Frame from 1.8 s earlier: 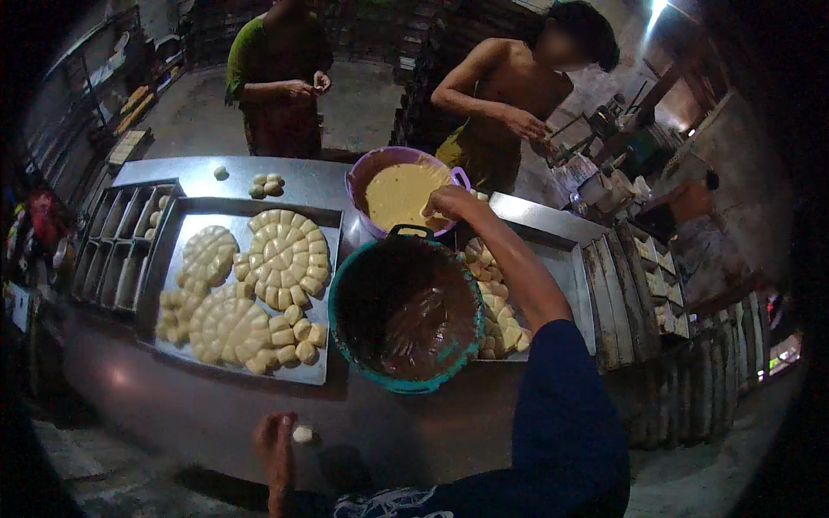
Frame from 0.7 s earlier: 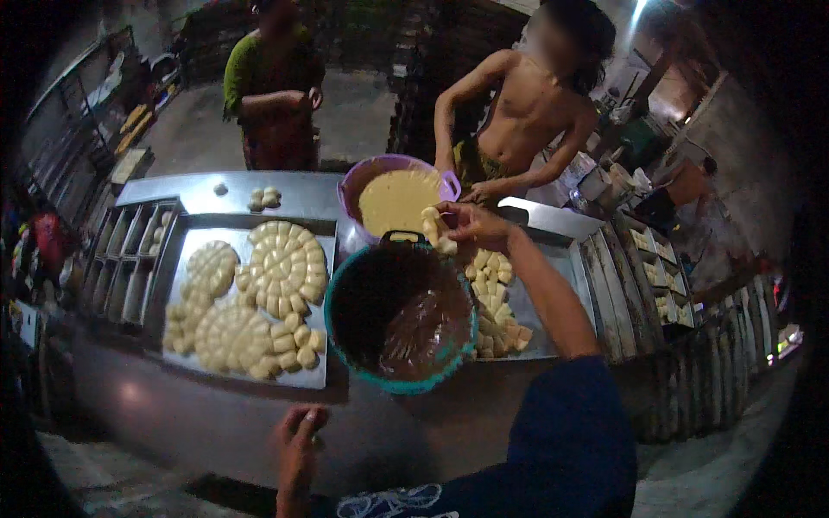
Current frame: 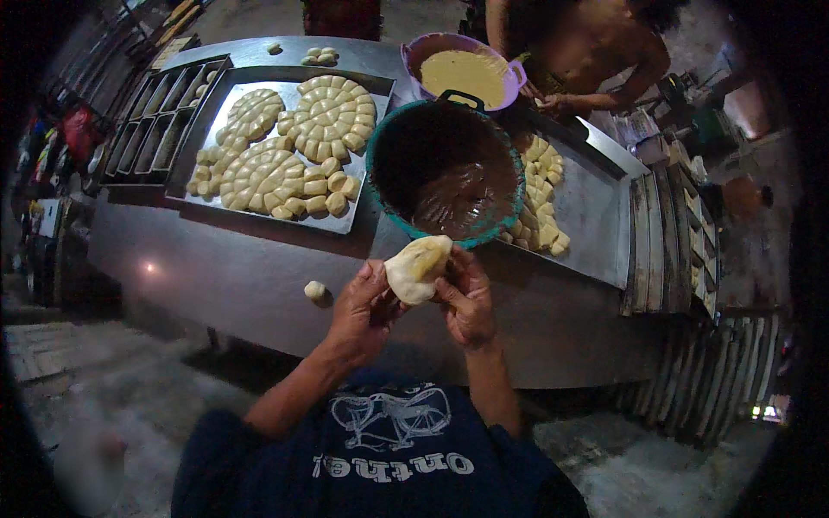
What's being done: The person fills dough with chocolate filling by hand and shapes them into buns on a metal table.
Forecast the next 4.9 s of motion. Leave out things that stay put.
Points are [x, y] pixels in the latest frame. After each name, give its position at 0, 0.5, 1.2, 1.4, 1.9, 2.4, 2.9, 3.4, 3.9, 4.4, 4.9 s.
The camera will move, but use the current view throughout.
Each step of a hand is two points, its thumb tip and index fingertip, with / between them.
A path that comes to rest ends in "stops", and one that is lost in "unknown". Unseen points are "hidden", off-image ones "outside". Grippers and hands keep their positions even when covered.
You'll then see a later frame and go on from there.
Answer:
dough piece with yellow filling: [417, 268] [406, 298] [399, 283] [396, 290] [382, 286] [368, 307] [298, 286] [310, 301] stops
dough piece with chocolate filling: [337, 203] [337, 203] [337, 203] [337, 203] [337, 203] [337, 203] [337, 203] [337, 203] [323, 229] [306, 264] [414, 318]
left hand: [379, 265]/[389, 268] [395, 301]/[395, 289] [386, 281]/[395, 271] [387, 294]/[396, 273] [377, 283]/[385, 270] [366, 308]/[374, 300] [305, 290]/[293, 241] [254, 286]/[254, 263] [257, 279]/[257, 267] [284, 269]/[280, 253] [431, 338]/[446, 291]
right hand: [434, 287]/[443, 245] [424, 311]/[415, 287] [400, 309]/[409, 289] [405, 299]/[415, 285] [394, 309]/[394, 291] [377, 302]/[384, 287] [323, 277]/[322, 264] [321, 312]/[316, 302] [341, 201]/[338, 196] [317, 268]/[319, 253] [414, 329]/[407, 310]

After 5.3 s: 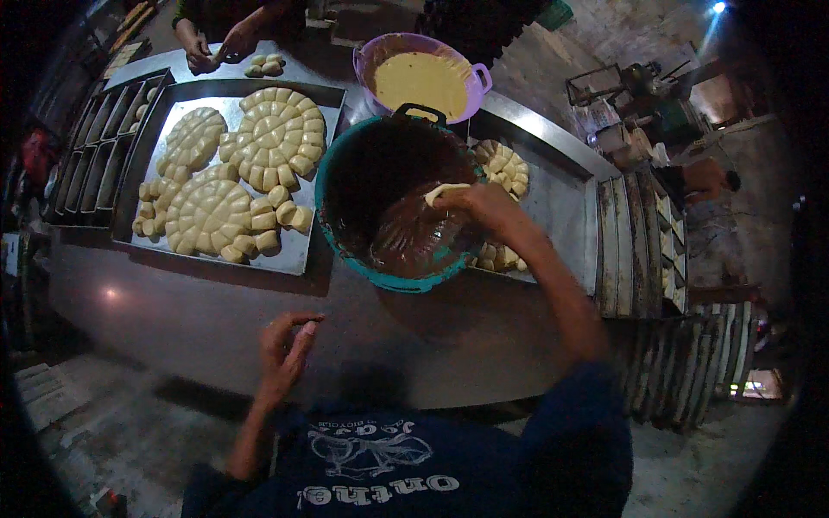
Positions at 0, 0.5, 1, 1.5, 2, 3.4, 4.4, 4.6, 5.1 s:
dough piece with chocolate filling: [443, 194] [437, 209] [430, 226] [385, 315] [369, 342] [363, 365] [356, 390] [331, 392] [296, 331]
left hand: [310, 329]/[317, 322] [280, 324]/[287, 321] [286, 315]/[301, 314] [348, 326]/[369, 313] [365, 348]/[358, 331] [361, 365]/[362, 342] [356, 392]/[347, 370] [344, 399]/[329, 356] [221, 344]/[215, 321]
right hand: [460, 219]/[446, 209] [440, 219]/[440, 218] [439, 234]/[419, 224] [402, 336]/[405, 264] [391, 365]/[377, 356] [375, 373]/[379, 355] [366, 383]/[365, 377] [343, 381]/[341, 366] [312, 339]/[306, 326]

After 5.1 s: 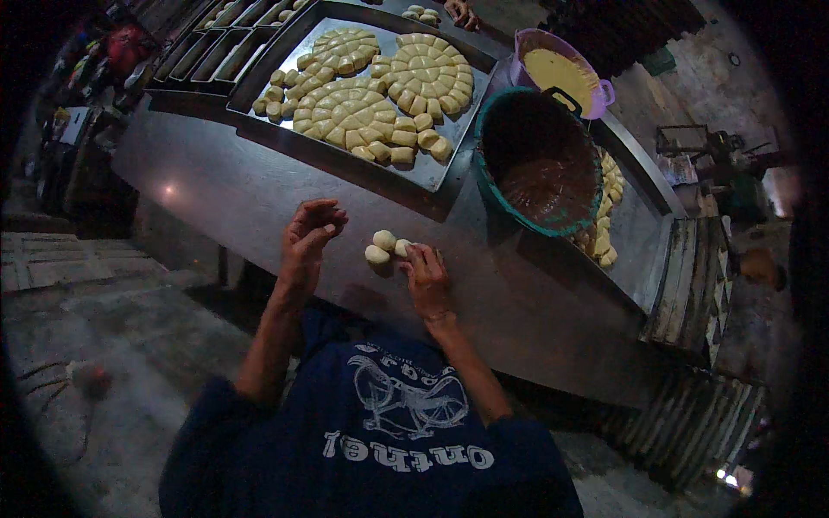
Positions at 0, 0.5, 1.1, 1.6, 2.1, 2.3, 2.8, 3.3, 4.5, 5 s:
dough piece with yellow filling: [440, 149] [442, 149] [418, 199] [533, 132] [595, 100] [576, 106] [590, 104] [608, 102] [460, 290] [438, 298]
left hand: [331, 228]/[332, 205] [322, 227]/[322, 211] [352, 224]/[349, 206] [545, 324]/[550, 295] [407, 202]/[406, 203] [353, 195]/[353, 195] [373, 191]/[373, 194] [390, 203]/[391, 204] [453, 295]/[448, 278] [432, 268]/[448, 276]
right hand: [411, 262]/[411, 247] [441, 168]/[440, 149] [432, 212]/[427, 198] [474, 304]/[471, 283] [606, 120]/[593, 103] [578, 109]/[574, 102] [571, 116]/[566, 109] [610, 112]/[598, 92] [472, 313]/[472, 291] [457, 307]/[457, 283]

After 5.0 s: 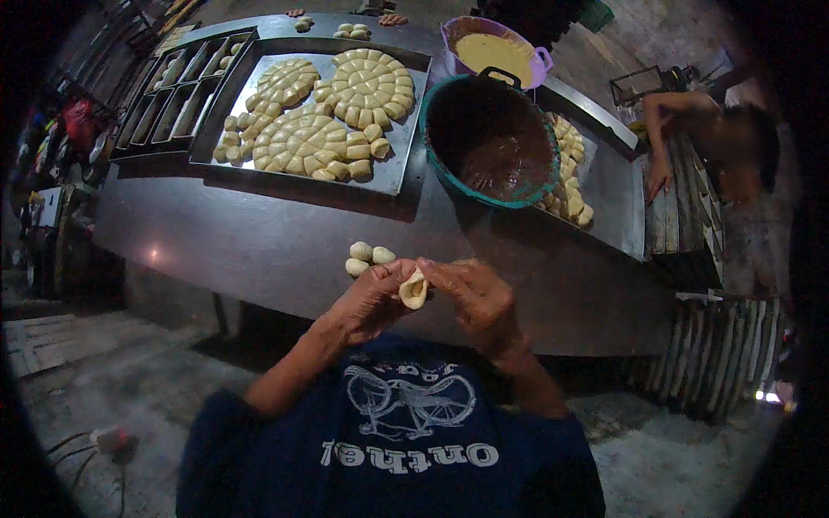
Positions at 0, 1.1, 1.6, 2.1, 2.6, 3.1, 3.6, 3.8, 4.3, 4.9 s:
dough piece with yellow filling: [413, 287] [403, 269] [392, 249] [376, 277] stops
dough piece with chocolate filling: hidden [585, 216] [585, 216] [585, 216] [585, 216] [585, 216] [605, 237] [582, 257] [509, 271] [616, 277]
dough piece with yellow filling: hidden hidden hidden hidden hidden hidden [599, 241] [576, 261] [497, 271] [470, 237]
left hand: [404, 263]/[423, 268] [399, 262]/[409, 254] [384, 252]/[386, 251] [375, 276]/[376, 237] [309, 249]/[308, 231] [322, 242]/[317, 233] [445, 268]/[443, 258] [519, 281]/[518, 274] [509, 283]/[508, 276] [470, 246]/[463, 239]
right hand: [437, 294]/[430, 270] [410, 289]/[409, 268] [398, 252]/[399, 244] [389, 281]/[390, 262] [386, 284]/[386, 271] [591, 222]/[599, 216] [604, 246]/[607, 234] [580, 268]/[587, 251] [515, 281]/[513, 263] [626, 289]/[612, 268]

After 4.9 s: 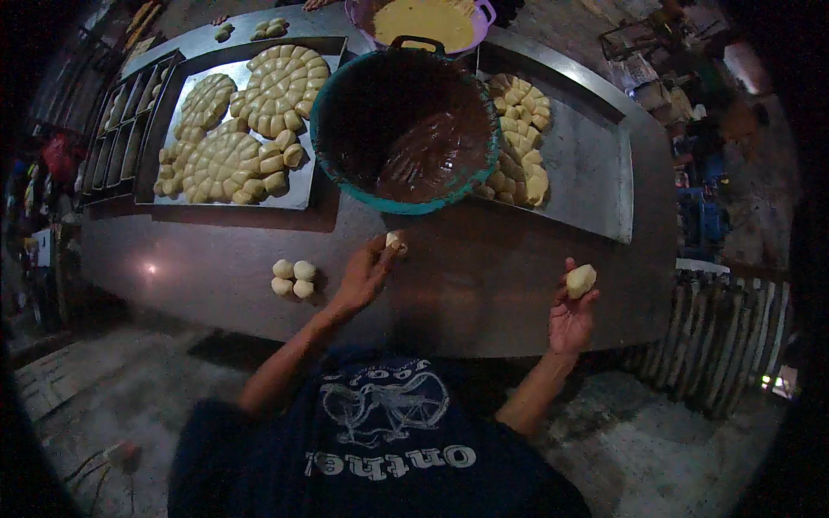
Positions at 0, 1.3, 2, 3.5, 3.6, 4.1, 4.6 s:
dough piece with chocolate filling: [580, 280] [446, 140] [425, 155] [429, 319] [425, 308] [391, 308] [362, 316]
left hand: [396, 252]/[393, 241] [334, 260]/[337, 243] [317, 257]/[336, 248] [419, 300]/[428, 294] [414, 294]/[424, 284] [387, 318]/[393, 295] [352, 327]/[358, 312]
right hand: [595, 293]/[578, 265] [469, 143]/[448, 144] [438, 161]/[404, 146] [448, 331]/[442, 315] [433, 331]/[431, 312] [402, 317]/[405, 299] [363, 322]/[368, 305]

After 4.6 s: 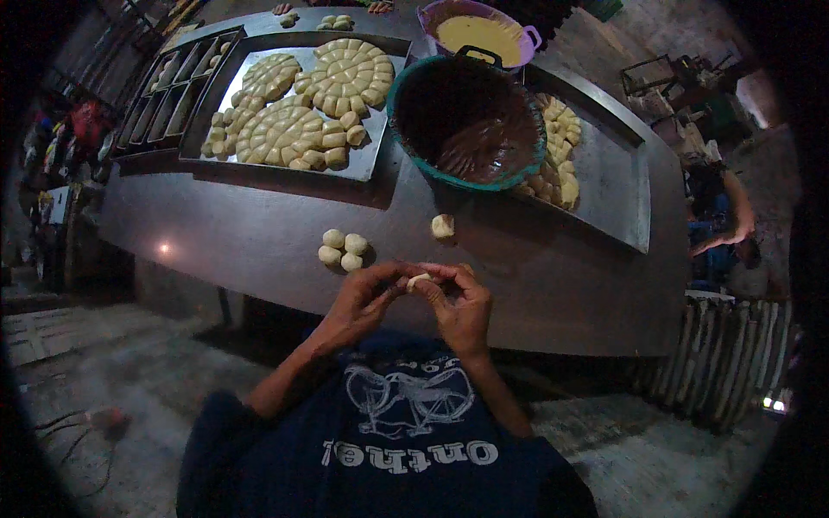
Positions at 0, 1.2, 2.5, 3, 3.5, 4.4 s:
dough piece with chocolate filling: [418, 282] [381, 246] [381, 246] [381, 246] [381, 246] hidden
dough piece with yellow filling: [443, 227] [440, 226] [459, 21] [428, 46] [441, 24] [399, 226]
left hand: [414, 286]/[419, 275] [279, 252]/[272, 232] [326, 180]/[332, 177] [297, 193]/[304, 193] [303, 188]/[310, 187] [366, 225]/[383, 224]
right hand: [421, 287]/[426, 272] [447, 235]/[450, 225] [454, 26]/[449, 21] [430, 45]/[428, 46] [440, 23]/[432, 18] [428, 248]/[426, 213]

